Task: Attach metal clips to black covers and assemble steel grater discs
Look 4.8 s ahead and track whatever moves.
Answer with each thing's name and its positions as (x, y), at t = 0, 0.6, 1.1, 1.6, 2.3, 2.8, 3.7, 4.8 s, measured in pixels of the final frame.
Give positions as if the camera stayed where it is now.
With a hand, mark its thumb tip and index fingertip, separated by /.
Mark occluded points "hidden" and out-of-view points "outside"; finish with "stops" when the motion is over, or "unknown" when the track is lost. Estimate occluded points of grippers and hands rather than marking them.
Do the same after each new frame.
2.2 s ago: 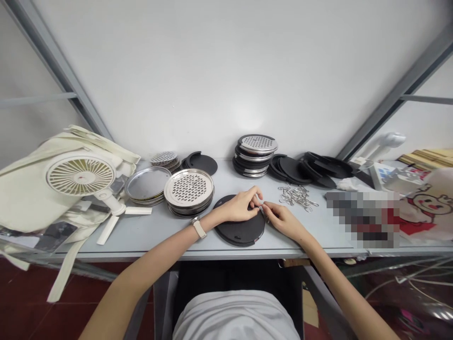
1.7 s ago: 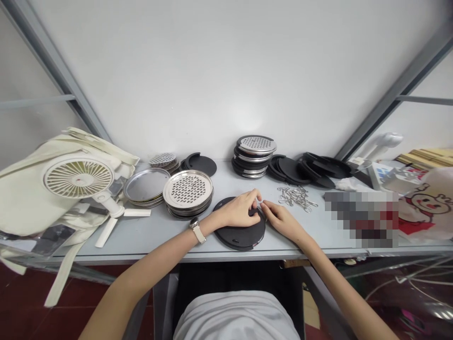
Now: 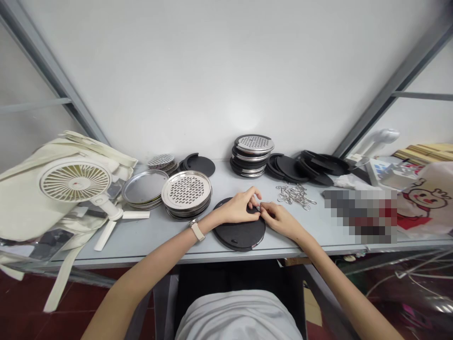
right hand: (260, 211)/(264, 220) (261, 206)/(266, 217) (259, 206)/(256, 214) (261, 210)/(269, 221) stops

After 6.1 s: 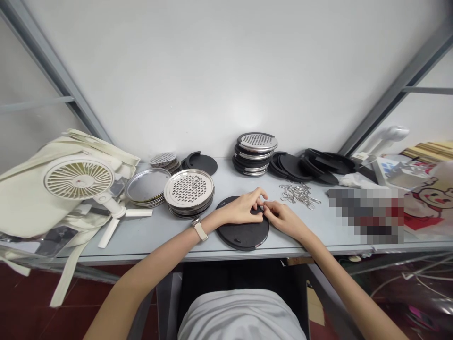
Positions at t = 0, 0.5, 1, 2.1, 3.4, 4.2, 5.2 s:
left hand: (262, 219)/(268, 201) (262, 218)/(268, 201) (263, 217)/(268, 202) (261, 218)/(266, 198) (261, 210)/(259, 198) (261, 218)/(262, 203) (262, 218)/(268, 199)

